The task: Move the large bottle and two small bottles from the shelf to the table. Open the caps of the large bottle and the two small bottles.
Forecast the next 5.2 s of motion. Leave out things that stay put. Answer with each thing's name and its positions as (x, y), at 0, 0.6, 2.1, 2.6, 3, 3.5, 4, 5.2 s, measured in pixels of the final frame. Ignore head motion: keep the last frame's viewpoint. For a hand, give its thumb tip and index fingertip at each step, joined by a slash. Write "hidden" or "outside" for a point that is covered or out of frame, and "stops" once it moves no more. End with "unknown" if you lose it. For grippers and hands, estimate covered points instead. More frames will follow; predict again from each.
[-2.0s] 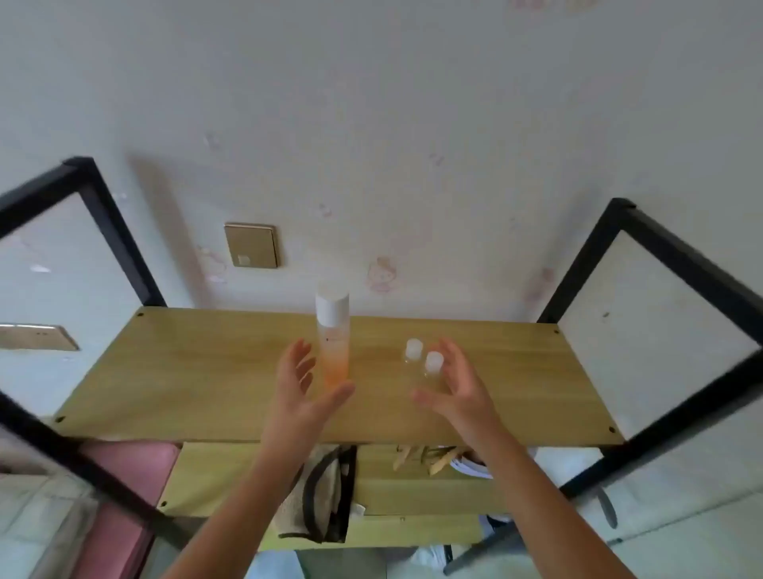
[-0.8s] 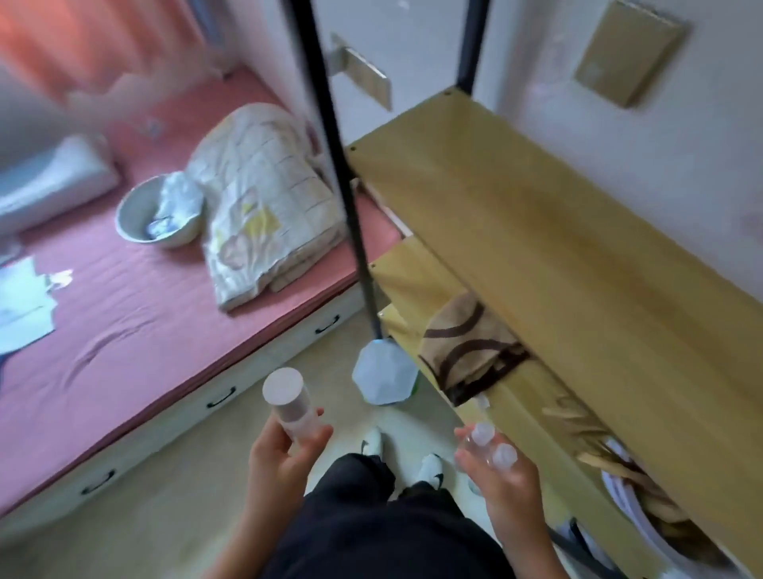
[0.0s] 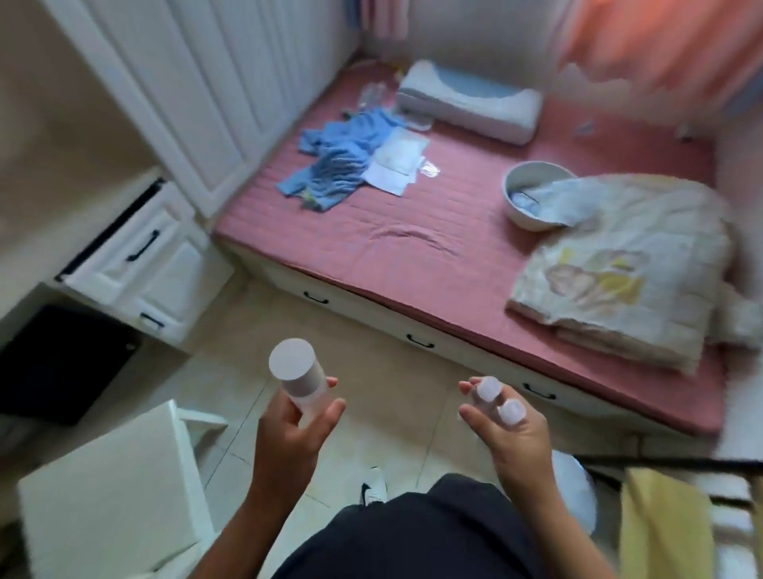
large bottle with orange base: (311, 398) (179, 267) outside outside outside outside outside outside
large white cap: (296, 365) (140, 232) outside outside outside outside outside outside
small clear bottle: (504, 424) (315, 218) outside outside outside outside outside outside
small clear bottle: (482, 402) (300, 221) outside outside outside outside stops
small translucent cap: (511, 412) (315, 207) outside outside outside outside outside hidden
small translucent cap: (489, 389) (295, 203) outside outside outside outside stops
left hand: (339, 403)/(332, 385) (203, 262)/(196, 262) outside outside outside outside outside outside
right hand: (460, 412)/(468, 386) (289, 231)/(283, 214) outside outside outside outside outside outside

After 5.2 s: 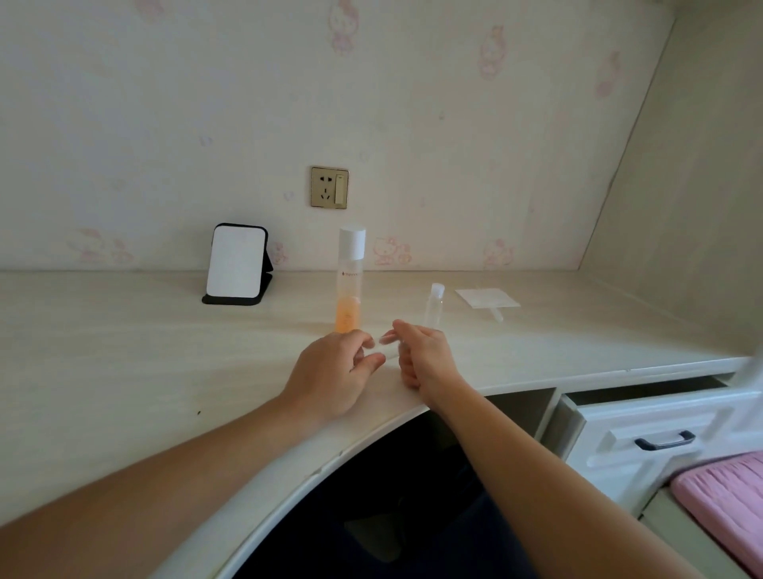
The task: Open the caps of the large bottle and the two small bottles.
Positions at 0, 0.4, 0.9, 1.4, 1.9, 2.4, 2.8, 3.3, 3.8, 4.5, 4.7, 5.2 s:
small clear bottle: (377, 353) (379, 352) (379, 355) (379, 362) (326, 318) (295, 322) stops
small clear bottle: (433, 310) (433, 310) (433, 310) (433, 310) (433, 310) (433, 310) (433, 310) (379, 329) (374, 353) stops
small translucent cap: hidden (403, 346) hidden hidden hidden hidden (368, 363) stops
small translucent cap: (438, 290) (438, 290) (438, 290) (438, 290) (438, 290) (438, 290) (420, 298) (391, 311) (392, 325) (394, 346) stops
left hand: (379, 351)/(370, 342) (376, 350)/(368, 340) (381, 355)/(370, 333) (383, 368)/(373, 351) (335, 329)/(320, 325) (306, 335)/(283, 323) (343, 324)/(338, 323) (373, 344)/(362, 327) (369, 349)/(368, 356) (373, 353)/(368, 345) stops
right hand: (395, 327)/(384, 342) (399, 334)/(391, 343) (398, 335)/(390, 346) (397, 342)/(394, 349) (386, 337)/(397, 340) (363, 348)/(378, 344) (426, 278)/(442, 275) (382, 304)/(389, 318) (390, 333)/(389, 345) (393, 334)/(387, 348) (392, 332)/(386, 347) (393, 342)/(389, 346)

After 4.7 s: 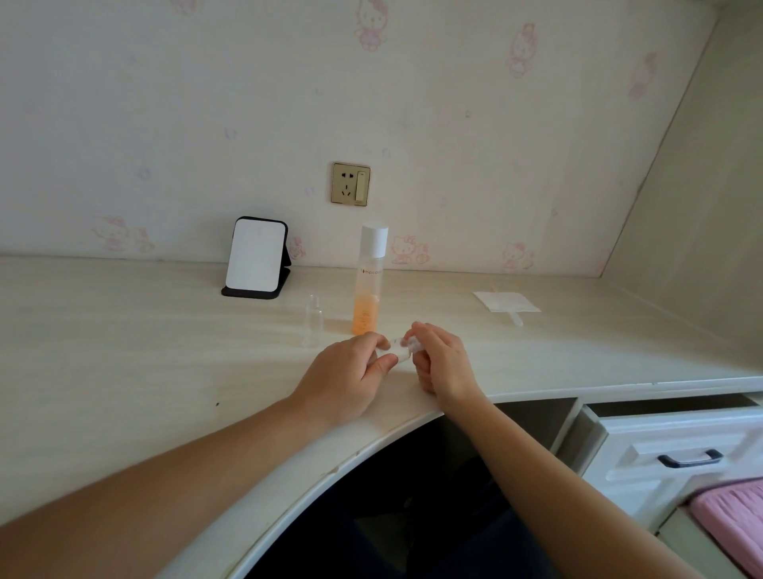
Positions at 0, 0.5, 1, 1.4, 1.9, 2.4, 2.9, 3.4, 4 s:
large bottle with orange base: (368, 293) (368, 293) (368, 293) (368, 293) (368, 293) (375, 273) (373, 278) (374, 291) (377, 291)
large white cap: (374, 240) (374, 240) (374, 240) (374, 240) (374, 240) (384, 231) (389, 230) (396, 238) (400, 238)
small clear bottle: (393, 353) (392, 355) (360, 312) (272, 297) (278, 294) stops
small translucent cap: (415, 345) (414, 348) (415, 331) (404, 327) (409, 340) stops
left hand: (392, 352)/(386, 344) (391, 354)/(388, 347) (356, 324)/(362, 308) (290, 303)/(282, 294) (262, 287)/(245, 265) (395, 275)/(360, 240) (393, 275)/(379, 275) (394, 287)/(383, 286) (396, 286)/(384, 285)
right hand: (411, 332)/(405, 347) (413, 342)/(409, 347) (411, 331)/(416, 333) (398, 334)/(403, 328) (415, 277)/(415, 278) (368, 226)/(393, 238) (371, 223)/(389, 238) (389, 229)/(385, 237) (387, 238)/(391, 243)

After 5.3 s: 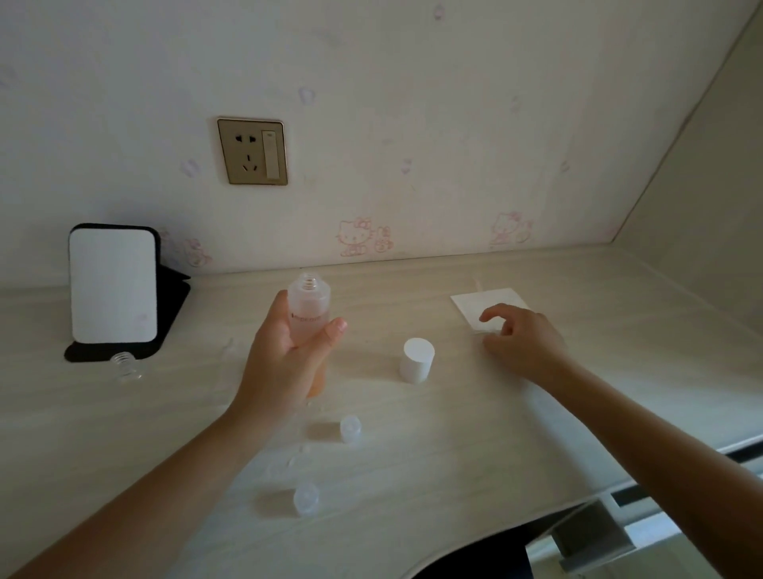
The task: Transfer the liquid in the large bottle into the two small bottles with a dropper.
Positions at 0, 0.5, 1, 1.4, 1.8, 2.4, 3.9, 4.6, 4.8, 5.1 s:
large bottle with orange base: (309, 332) (300, 324) (302, 322) (297, 323) (300, 321) (306, 319) (302, 309) (359, 356) stops
clear plastic dropper: (486, 301) (381, 194) (372, 191) (367, 208) (371, 207) (354, 230) (347, 224) (364, 216) (347, 226) (346, 226)
left hand: (341, 321)/(323, 317) (334, 307)/(317, 300) (327, 312)/(316, 304) (321, 314)/(312, 303) (324, 314)/(313, 305) (333, 313)/(323, 297) (326, 303)/(317, 293) (381, 347)/(370, 325) (381, 352)/(363, 305) (260, 352)/(240, 325)
right hand: (491, 336)/(480, 323) (370, 194)/(364, 198) (399, 156)/(402, 174) (395, 161)/(397, 174) (399, 163)/(401, 174) (360, 189)/(362, 207) (370, 181)/(363, 195) (391, 189)/(393, 198) (385, 191)/(385, 199) (384, 191)/(385, 202)

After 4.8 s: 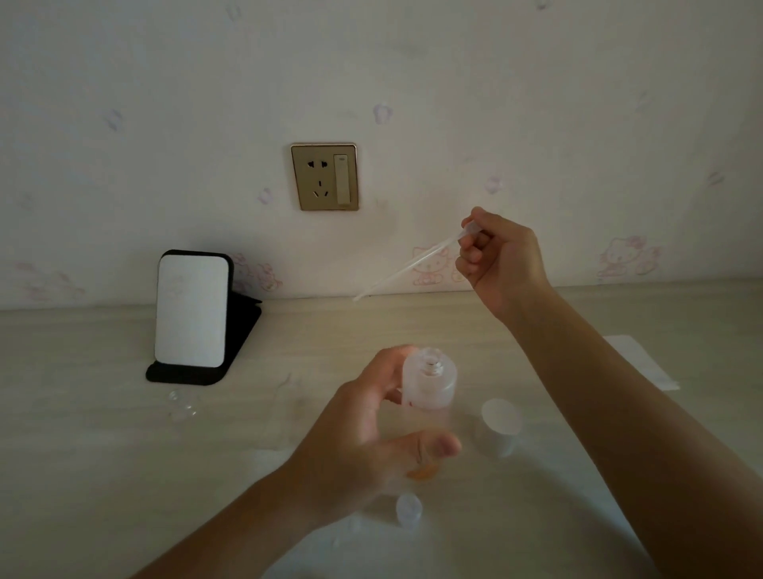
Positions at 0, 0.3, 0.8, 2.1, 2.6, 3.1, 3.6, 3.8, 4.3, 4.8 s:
large bottle with orange base: (426, 417) (428, 414) (428, 414) (428, 414) (428, 414) (428, 414) (428, 414) (428, 414) (431, 411) (342, 379)
small clear bottle: (281, 412) (293, 405) (335, 344) (319, 346) (326, 347) (331, 352) (319, 350) (328, 343) stops
clear plastic dropper: (420, 259) (418, 259) (424, 268) (422, 264) (415, 271) (403, 282) (417, 263) (417, 263) (420, 258) (440, 247)
left hand: (453, 431)/(433, 359) (316, 395)/(299, 362) (348, 363)/(334, 328) (353, 361)/(338, 328) (350, 362)/(335, 341) (352, 365)/(341, 338) (345, 360)/(323, 326) (345, 347)/(307, 318) (455, 457)/(445, 377) (368, 369)/(362, 347)
right hand: (468, 215)/(468, 226) (466, 216)/(467, 228) (470, 222)/(471, 234) (469, 212)/(466, 233) (462, 214)/(461, 232) (445, 215)/(445, 239) (464, 210)/(463, 231) (463, 211)/(463, 230) (468, 208)/(468, 226) (487, 202)/(492, 220)

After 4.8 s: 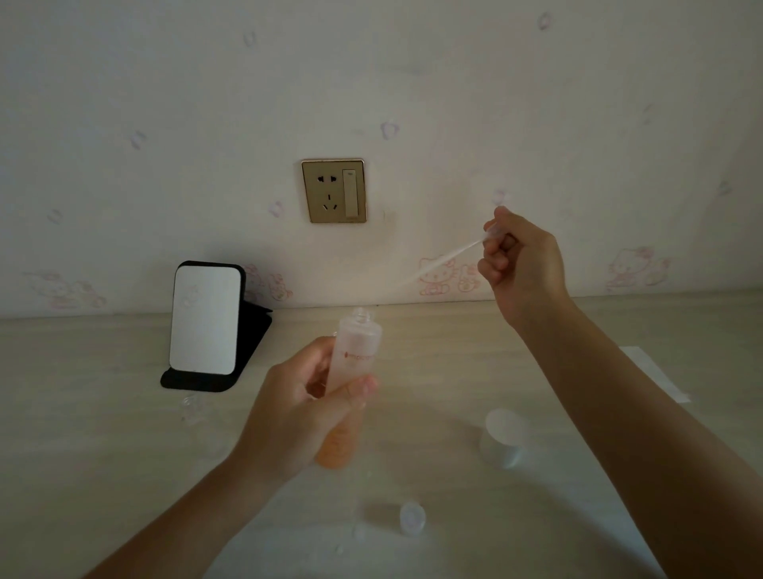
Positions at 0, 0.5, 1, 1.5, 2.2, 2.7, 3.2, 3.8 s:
large bottle with orange base: (347, 388) (342, 393) (350, 395) (352, 391) (346, 388) (393, 416) stops
clear plastic dropper: (444, 259) (434, 272) (402, 306) (398, 306) (427, 282) (436, 276) (432, 278) (422, 285)
left hand: (371, 378)/(367, 357) (367, 381)/(363, 359) (376, 393)/(373, 364) (377, 392)/(374, 361) (369, 383)/(365, 360) (416, 423)/(405, 388) (360, 384)/(346, 338) (355, 358)/(347, 336)
right hand: (490, 215)/(494, 232) (484, 218)/(491, 235) (413, 252)/(418, 273) (406, 256)/(404, 276) (476, 225)/(471, 241) (486, 234)/(484, 247) (484, 236)/(479, 248) (473, 238)/(468, 251)

